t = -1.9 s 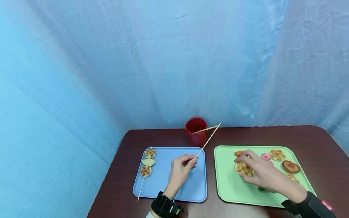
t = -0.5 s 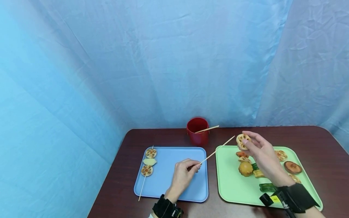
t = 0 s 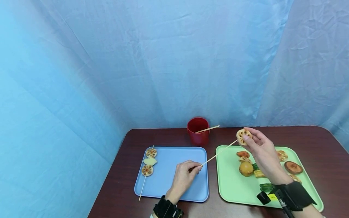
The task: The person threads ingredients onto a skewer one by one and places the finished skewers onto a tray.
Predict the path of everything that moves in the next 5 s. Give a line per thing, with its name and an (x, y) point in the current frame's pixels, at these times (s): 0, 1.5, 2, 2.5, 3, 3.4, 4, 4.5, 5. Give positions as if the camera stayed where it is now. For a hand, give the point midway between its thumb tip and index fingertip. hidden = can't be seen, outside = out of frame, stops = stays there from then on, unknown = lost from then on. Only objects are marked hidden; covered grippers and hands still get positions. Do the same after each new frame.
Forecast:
bamboo skewer: (215, 156) (214, 156) (214, 156) (216, 155) (218, 154) (221, 151) (222, 151) (216, 153) (207, 153)
round lotus root slice: (244, 137) (239, 138) (238, 139) (235, 140) (230, 144) (222, 150) (216, 155) (210, 157) (202, 159)
left hand: (203, 166) (201, 166) (201, 166) (203, 165) (209, 163) (212, 163) (214, 162) (208, 163) (200, 164)
right hand: (245, 132) (241, 133) (240, 135) (236, 136) (233, 138) (224, 147) (218, 153) (226, 150) (242, 152)

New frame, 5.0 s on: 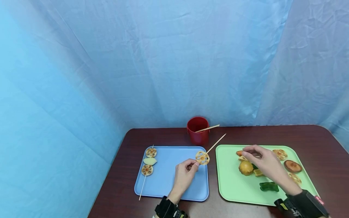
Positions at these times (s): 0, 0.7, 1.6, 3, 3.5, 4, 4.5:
bamboo skewer: (207, 153) (206, 153) (207, 153) (210, 156) (212, 157) (214, 159) (215, 160)
round lotus root slice: (202, 158) (202, 158) (202, 159) (206, 161) (207, 162) (208, 164) (209, 164)
round yellow food piece: (246, 168) (246, 168) (245, 170) (241, 149) (240, 143) stops
left hand: (200, 164) (200, 164) (200, 164) (203, 166) (204, 167) (205, 169) (205, 169)
right hand: (242, 152) (244, 164) (243, 168) (241, 143) (244, 137) stops

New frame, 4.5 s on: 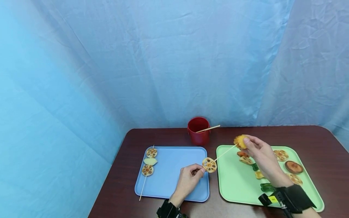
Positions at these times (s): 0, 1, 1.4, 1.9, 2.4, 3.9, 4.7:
round yellow food piece: (241, 142) (227, 152) (223, 155) (219, 154) stops
small lotus root slice: (246, 160) (246, 160) (246, 160) (246, 160) (246, 160) (246, 153) (243, 144)
right hand: (245, 138) (229, 147) (223, 151) (236, 145) (242, 153) (240, 153) (242, 138)

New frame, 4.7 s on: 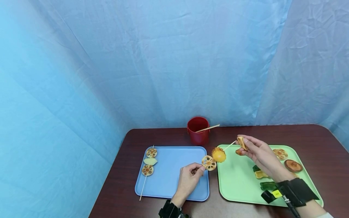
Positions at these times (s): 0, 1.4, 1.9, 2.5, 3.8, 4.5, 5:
small lotus root slice: (242, 143) (228, 147) (227, 147) (226, 148) (222, 146) stops
right hand: (241, 137) (228, 144) (227, 145) (226, 146) (240, 152) (242, 153) (239, 150)

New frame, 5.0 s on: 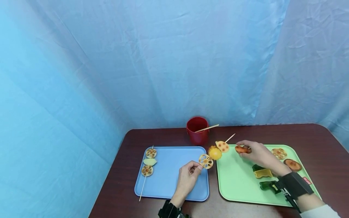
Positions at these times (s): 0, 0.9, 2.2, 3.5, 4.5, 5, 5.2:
bamboo skewer: (213, 154) (215, 156) (216, 156) (215, 158) (199, 159) (179, 162) (171, 164)
round lotus root slice: (206, 162) (207, 163) (208, 162) (206, 164) (191, 166) (174, 169) (168, 170)
round yellow food piece: (215, 153) (216, 155) (218, 155) (215, 158) (200, 159) (181, 160) (173, 160)
small lotus root slice: (222, 147) (224, 148) (226, 149) (223, 151) (208, 152) (186, 152) (177, 152)
orange-brown meat piece: (243, 149) (243, 136) (232, 141) (228, 144) (213, 145) (189, 145) (178, 145)
left hand: (203, 167) (204, 168) (206, 168) (203, 169) (188, 172) (172, 177) (167, 179)
right hand: (239, 150) (244, 133) (234, 139) (229, 144) (234, 142) stops

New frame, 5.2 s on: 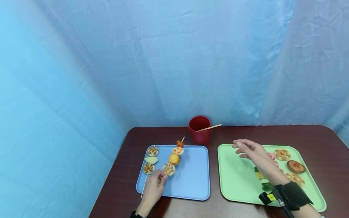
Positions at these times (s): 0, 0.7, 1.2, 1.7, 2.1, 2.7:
bamboo skewer: (172, 163) (160, 166) stops
round lotus root slice: (169, 169) (158, 171) stops
round yellow food piece: (174, 159) (161, 161) stops
small lotus root slice: (178, 151) (164, 153) stops
orange-brown meat piece: (180, 144) (164, 147) stops
left hand: (168, 177) (159, 179) (157, 179) (165, 162) (197, 140) (215, 128)
right hand: (236, 142) (235, 142) (234, 143) (235, 145) (240, 149) (241, 150)

